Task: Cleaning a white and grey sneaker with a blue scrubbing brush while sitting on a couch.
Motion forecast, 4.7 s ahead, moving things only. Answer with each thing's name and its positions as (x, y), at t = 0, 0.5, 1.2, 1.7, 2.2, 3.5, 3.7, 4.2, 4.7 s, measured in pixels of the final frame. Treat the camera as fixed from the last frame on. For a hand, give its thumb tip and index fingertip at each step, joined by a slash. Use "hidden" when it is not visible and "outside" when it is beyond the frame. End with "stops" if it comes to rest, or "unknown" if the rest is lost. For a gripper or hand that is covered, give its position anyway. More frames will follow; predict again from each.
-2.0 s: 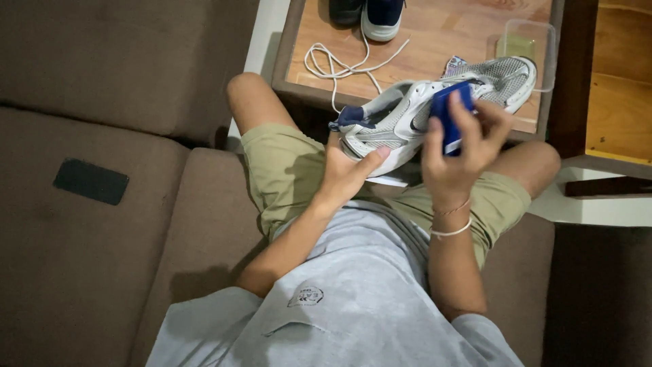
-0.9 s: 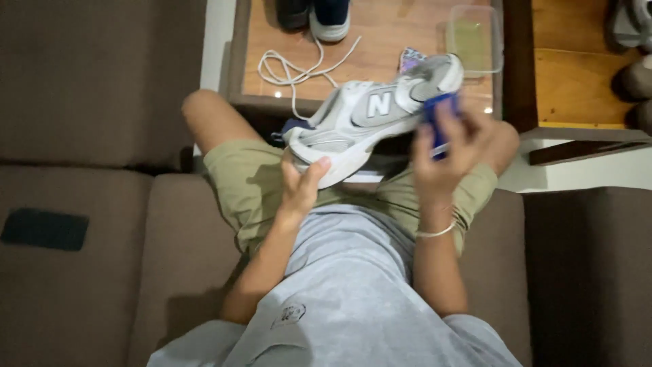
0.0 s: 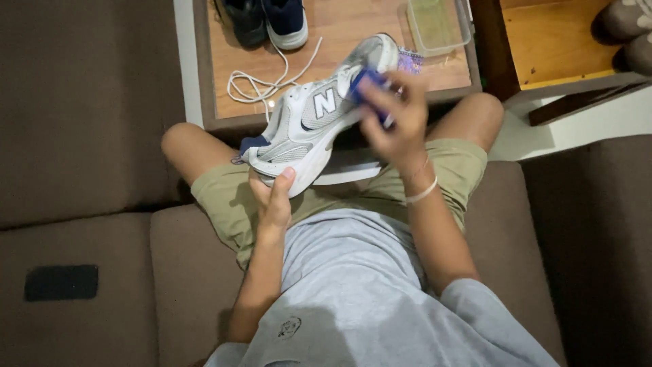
white and grey sneaker: (321, 112) (291, 98) (310, 97) (326, 86) (339, 84) (329, 123) (324, 118) (320, 118) (334, 104)
blue scrubbing brush: (374, 97) (413, 34) outside (344, 67) (338, 117) (424, 40) (389, 100) (371, 107) (370, 111)
left hand: (296, 162)/(258, 147) (264, 155)/(249, 147) (277, 140)/(258, 124) (308, 126)/(278, 110) (316, 141)/(288, 115) (317, 221)/(278, 162) (302, 202)/(266, 158) (294, 181)/(257, 165) (307, 158)/(275, 142)
right hand: (363, 105)/(362, 84) (405, 40)/(410, 18) (433, 4)/outside (337, 76)/(332, 50) (330, 127)/(326, 102) (411, 46)/(421, 7) (379, 109)/(387, 79) (360, 115)/(365, 94) (357, 118)/(367, 88)

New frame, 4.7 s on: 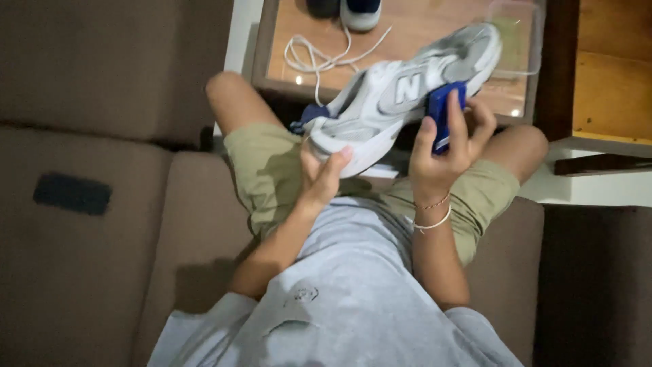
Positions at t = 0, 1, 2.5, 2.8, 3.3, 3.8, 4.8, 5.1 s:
white and grey sneaker: (399, 98) (406, 99) (386, 115) (385, 109) (378, 106) (378, 106) (379, 107) (390, 105)
blue scrubbing brush: (445, 115) (402, 125) (454, 88) (462, 74) (397, 103) (390, 118) (405, 127) (472, 108)
left hand: (358, 143)/(325, 119) (359, 132)/(343, 109) (349, 148)/(335, 120) (346, 143)/(333, 123) (344, 142)/(333, 121) (345, 139)/(333, 117) (328, 137)/(322, 112) (335, 137)/(329, 110)
right hand: (428, 118)/(452, 91) (383, 129)/(397, 111) (441, 94)/(450, 73) (453, 81)/(460, 58) (385, 113)/(388, 89) (384, 128)/(387, 104) (396, 135)/(396, 113) (455, 113)/(479, 86)

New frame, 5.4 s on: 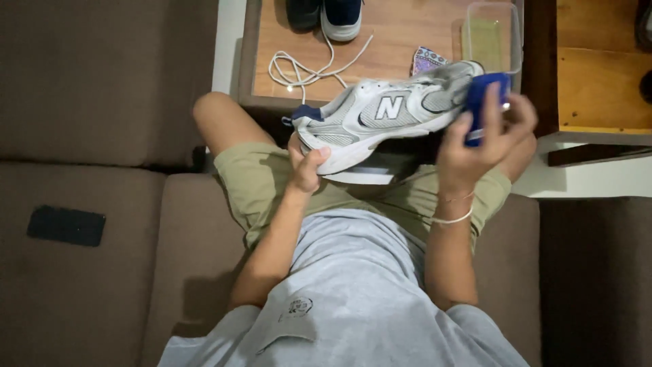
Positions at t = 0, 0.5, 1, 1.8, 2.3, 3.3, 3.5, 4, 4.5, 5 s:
white and grey sneaker: (385, 114) (387, 119) (384, 128) (404, 132) (386, 128) (405, 124) (409, 122) (402, 125) (403, 130) (397, 121)
blue scrubbing brush: (485, 107) (495, 106) (468, 137) (545, 143) (488, 151) (454, 147) (409, 162) (445, 146) (531, 123) (525, 126)
left hand: (326, 150)/(317, 119) (330, 155)/(318, 123) (332, 166)/(311, 133) (339, 173)/(323, 132) (329, 171)/(305, 133) (353, 163)/(327, 127) (364, 169)/(337, 129) (353, 163)/(319, 132) (342, 174)/(325, 135) (347, 166)/(310, 132)
right hand: (464, 113)/(491, 84) (477, 117)/(503, 82) (451, 142)/(476, 115) (519, 152)/(555, 120) (473, 162)/(490, 134) (435, 153)/(453, 129) (396, 172)/(405, 148) (428, 156)/(444, 130) (519, 128)/(546, 102) (502, 131)/(536, 106)

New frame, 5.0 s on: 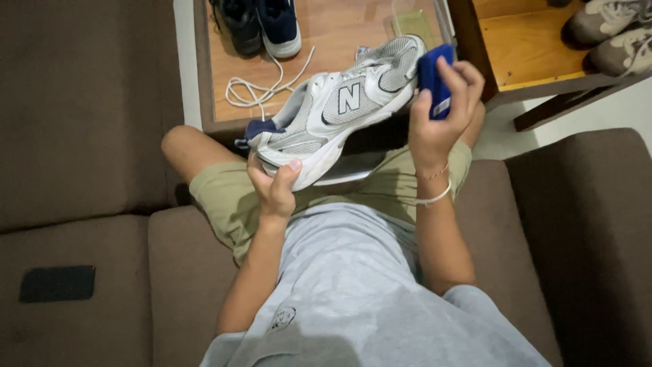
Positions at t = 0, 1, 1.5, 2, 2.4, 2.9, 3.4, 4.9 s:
white and grey sneaker: (338, 107) (346, 98) (338, 100) (345, 98) (348, 98) (351, 96) (343, 105) (334, 51)
blue scrubbing brush: (437, 81) (406, 85) (394, 92) (426, 71) (380, 117) (355, 123) (411, 63) (354, 83)
left hand: (302, 156)/(265, 136) (314, 143)/(270, 128) (304, 154)/(270, 125) (309, 152)/(278, 120) (311, 156)/(284, 124) (316, 153)/(289, 123) (324, 199)/(302, 139) (308, 105)/(280, 98)
right hand: (422, 90)/(438, 61) (394, 97)/(401, 69) (383, 106)/(388, 78) (410, 81)/(421, 52) (372, 132)/(374, 106) (350, 135)/(345, 117) (408, 76)/(404, 46) (348, 98)/(344, 73)

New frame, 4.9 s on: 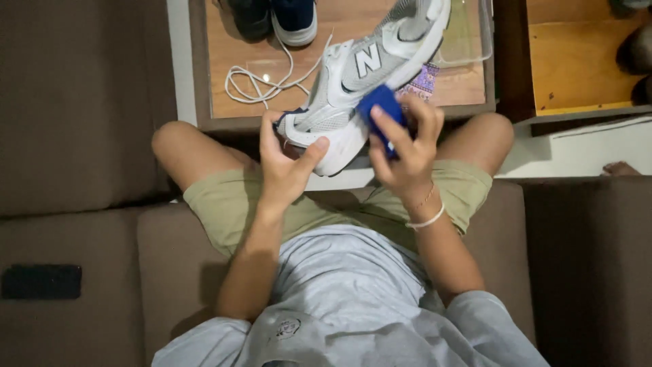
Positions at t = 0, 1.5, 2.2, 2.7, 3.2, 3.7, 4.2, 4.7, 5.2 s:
white and grey sneaker: (365, 77) (372, 114) (376, 107) (326, 91) (348, 75) (348, 104) (337, 111) (359, 101) (368, 91)
blue scrubbing brush: (384, 120) (469, 73) (372, 143) (471, 15) (479, 0) (367, 74) (432, 46) (467, 69) (389, 121)
left hand: (326, 140)/(293, 124) (336, 180)/(294, 155) (317, 169)/(287, 151) (281, 141)/(250, 138) (297, 124)/(266, 125) (335, 172)/(301, 172) (317, 188)/(283, 192) (317, 166)/(286, 183) (321, 155)/(287, 171)
right hand: (374, 133)/(374, 110) (456, 86)/(468, 53) (367, 146)/(363, 136) (464, 21)/(478, 3) (474, 10)/outside (364, 92)/(346, 68) (422, 61)/(423, 22) (450, 78)/(473, 47) (381, 131)/(387, 111)

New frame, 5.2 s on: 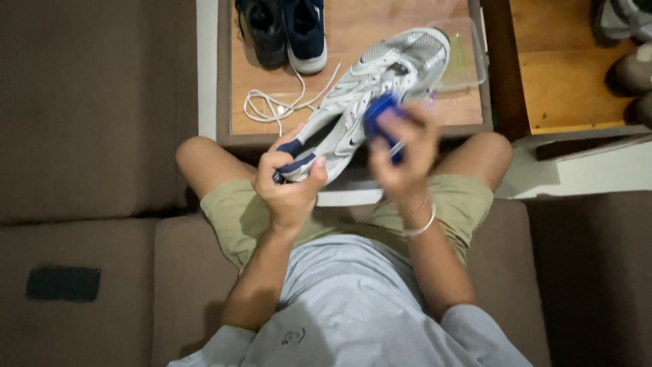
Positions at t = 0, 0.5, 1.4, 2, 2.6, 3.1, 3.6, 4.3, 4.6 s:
white and grey sneaker: (365, 100) (358, 105) (325, 90) (316, 76) (360, 83) (358, 95) (355, 111) (354, 105) (366, 94)
blue scrubbing brush: (385, 126) (380, 131) (451, 72) (464, 37) (365, 129) (383, 111) (417, 79) (438, 62) (462, 47)
left hand: (324, 155)/(294, 169) (321, 148)/(294, 157) (274, 134)/(268, 143) (309, 128)/(288, 143) (324, 151)/(302, 163) (329, 156)/(294, 169) (322, 159)/(285, 172) (314, 138)/(281, 148) (306, 116)/(278, 116)
right hand: (378, 137)/(382, 118) (371, 139)/(375, 119) (445, 79)/(460, 59) (458, 45)/(467, 28) (361, 144)/(349, 137) (379, 119)/(364, 107) (409, 88)/(407, 60) (436, 65)/(451, 36) (469, 46)/(479, 16)

